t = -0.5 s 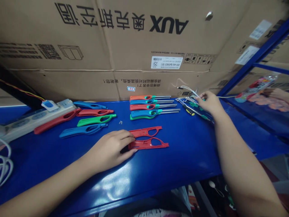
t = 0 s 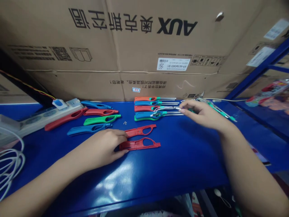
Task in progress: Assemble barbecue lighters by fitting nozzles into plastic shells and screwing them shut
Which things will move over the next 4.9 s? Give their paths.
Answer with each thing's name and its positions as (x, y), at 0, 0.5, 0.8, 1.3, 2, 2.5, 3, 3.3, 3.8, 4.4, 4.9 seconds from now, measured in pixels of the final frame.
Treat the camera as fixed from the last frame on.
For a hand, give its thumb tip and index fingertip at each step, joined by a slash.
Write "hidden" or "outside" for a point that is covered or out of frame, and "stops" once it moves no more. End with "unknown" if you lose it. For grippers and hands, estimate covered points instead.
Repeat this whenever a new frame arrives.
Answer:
metal nozzle tube with wires: (177, 108) (155, 129) (156, 135) (158, 138) (158, 129) (157, 132) (156, 134) (156, 134) stops
left hand: (126, 149)/(129, 145) (133, 139)/(133, 135) (133, 139)/(137, 134) (136, 141)/(140, 138) (136, 139)/(138, 141) (136, 138)/(140, 132) (136, 136)/(136, 135) (135, 137)/(135, 136) (134, 141)/(134, 138) (136, 145)/(135, 142) (135, 143)/(139, 143)
right hand: (180, 111)/(180, 111) (161, 132)/(160, 132) (161, 134)/(164, 140) (161, 140)/(163, 141) (161, 133)/(163, 135) (161, 135)/(163, 137) (159, 138)/(161, 139) (159, 137)/(162, 139) (159, 139)/(151, 138) stops

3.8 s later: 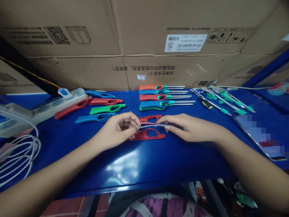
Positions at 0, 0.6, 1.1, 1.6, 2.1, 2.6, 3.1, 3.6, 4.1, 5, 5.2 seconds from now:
metal nozzle tube with wires: (163, 125) (164, 126) (164, 126) (165, 126) (163, 129) (164, 127) (164, 125) (163, 132) (163, 135) (162, 132) (162, 131)
left hand: (140, 130)/(139, 127) (141, 134)/(141, 131) (141, 132)/(145, 132) (144, 134)/(149, 130) (145, 130)/(147, 126) (142, 132)/(147, 124) (143, 126)/(147, 120) (142, 133)/(143, 130) (143, 134)/(145, 132) (141, 131)/(142, 130) (139, 130)/(142, 130)
right hand: (166, 129)/(157, 127) (168, 130)/(157, 128) (168, 130)/(156, 128) (170, 130)/(158, 129) (169, 131)/(155, 133) (169, 131)/(154, 127) (171, 129)/(157, 128) (170, 134)/(161, 132) (170, 139)/(168, 137) (167, 130)/(168, 135) (168, 130)/(171, 135)

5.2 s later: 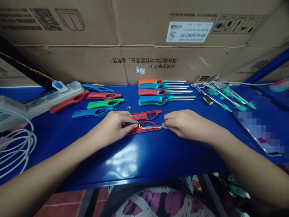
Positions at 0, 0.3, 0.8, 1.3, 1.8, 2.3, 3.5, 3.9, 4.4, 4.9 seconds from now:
red lighter shell half: (144, 129) (143, 129) (143, 129) (146, 134) (147, 135) (147, 134) (148, 134) (147, 134) stops
metal nozzle tube with wires: (161, 127) (161, 127) (160, 128) (158, 133) (156, 135) (156, 136) (157, 133) (157, 133) (164, 130) (160, 130)
left hand: (138, 125)/(140, 125) (137, 125)/(139, 126) (139, 126)/(138, 127) (144, 131)/(146, 133) (144, 135)/(149, 134) (144, 136)/(148, 135) (145, 138)/(149, 135) (145, 137)/(151, 128) (143, 137)/(152, 133) (143, 136)/(151, 134)
right hand: (167, 126)/(171, 131) (166, 127)/(169, 130) (166, 127)/(168, 130) (157, 130)/(156, 129) (153, 131)/(156, 132) (155, 131)/(158, 132) (156, 129)/(158, 130) (156, 128)/(158, 130) (162, 133)/(161, 132) (164, 130)/(164, 130)

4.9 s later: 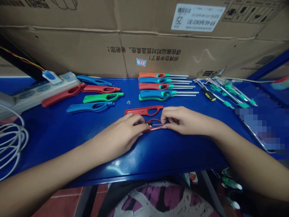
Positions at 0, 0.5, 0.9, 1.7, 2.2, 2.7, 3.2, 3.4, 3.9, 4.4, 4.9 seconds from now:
metal nozzle tube with wires: (162, 126) (161, 125) (166, 124) (165, 124) (170, 123) (172, 123) (172, 123) (172, 123) (160, 126) (157, 127) (156, 127)
small green plastic trigger: hidden hidden hidden hidden hidden hidden (199, 91) (170, 113) (153, 123) (151, 124) (151, 124)
left hand: (143, 132)/(152, 130) (142, 132)/(151, 130) (141, 133)/(152, 130) (140, 133)/(152, 129) (138, 133)/(152, 130) (137, 129)/(152, 127) (139, 130)/(151, 127) (144, 130)/(148, 127) (143, 130)/(149, 123) (143, 131)/(148, 124) (143, 130)/(151, 120)
right hand: (165, 127)/(165, 127) (163, 125)/(163, 127) (164, 128)/(162, 129) (160, 127)/(160, 128) (171, 108)/(167, 106) (213, 89)/(214, 89) (198, 92)/(200, 93) (176, 115)/(178, 115) (159, 122)/(158, 125) (158, 124)/(159, 126) (159, 126)/(158, 128)

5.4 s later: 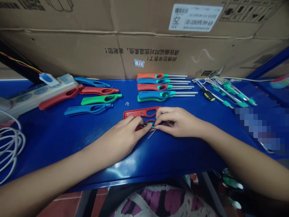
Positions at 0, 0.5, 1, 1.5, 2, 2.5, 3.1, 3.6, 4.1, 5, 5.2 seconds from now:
red lighter shell half: (143, 127) (145, 126) (145, 127) (145, 125) (145, 125) (145, 125) (144, 128) (146, 133) stops
metal nozzle tube with wires: (164, 125) (171, 125) (171, 124) (173, 125) (173, 124) (173, 124) (175, 125) (196, 120) stops
small clear gas tank with white valve: hidden hidden hidden hidden hidden hidden (164, 85) (137, 113) (140, 121) (145, 126) (145, 127)
left hand: (141, 134)/(153, 127) (134, 133)/(152, 127) (132, 132)/(151, 127) (135, 131)/(153, 127) (135, 132)/(153, 127) (137, 131)/(153, 127) (152, 126)/(156, 110) (143, 114)/(146, 112) (146, 120)/(146, 115) (148, 126)/(152, 124) (148, 126)/(152, 125)
right hand: (157, 126)/(157, 128) (214, 81)/(209, 78) (224, 84)/(221, 78) (206, 87)/(209, 82) (208, 86)/(209, 83) (208, 85)/(212, 80) (180, 87)/(173, 91) (154, 137)/(151, 135) (153, 129)/(157, 129) (154, 128)/(150, 129) (154, 127)/(151, 129)

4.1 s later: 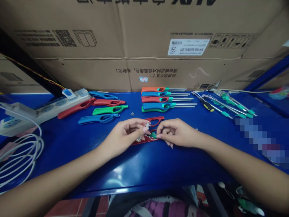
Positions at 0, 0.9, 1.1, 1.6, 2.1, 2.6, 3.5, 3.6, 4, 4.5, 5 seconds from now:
small clear gas tank with white valve: (144, 130) (149, 135) (149, 135) (149, 135) (149, 135) (149, 135) (150, 134) (150, 134) (150, 133) stops
left hand: (150, 129)/(150, 124) (151, 134)/(155, 133) (151, 135)/(155, 134) (152, 136)/(155, 135) (152, 136)/(154, 132) (153, 137)/(154, 130) (155, 135)/(153, 129) (155, 136)/(153, 128) (155, 134)/(152, 126) (154, 134)/(152, 125) (152, 132)/(147, 126)
right hand: (156, 137)/(159, 137) (157, 137)/(153, 137) (156, 136)/(154, 138) (157, 136)/(155, 137) (156, 135)/(155, 138) (155, 136)/(155, 140) (154, 134)/(156, 134) (154, 135)/(156, 135) (153, 132)/(156, 134) (153, 132)/(156, 134) (153, 130)/(155, 131)

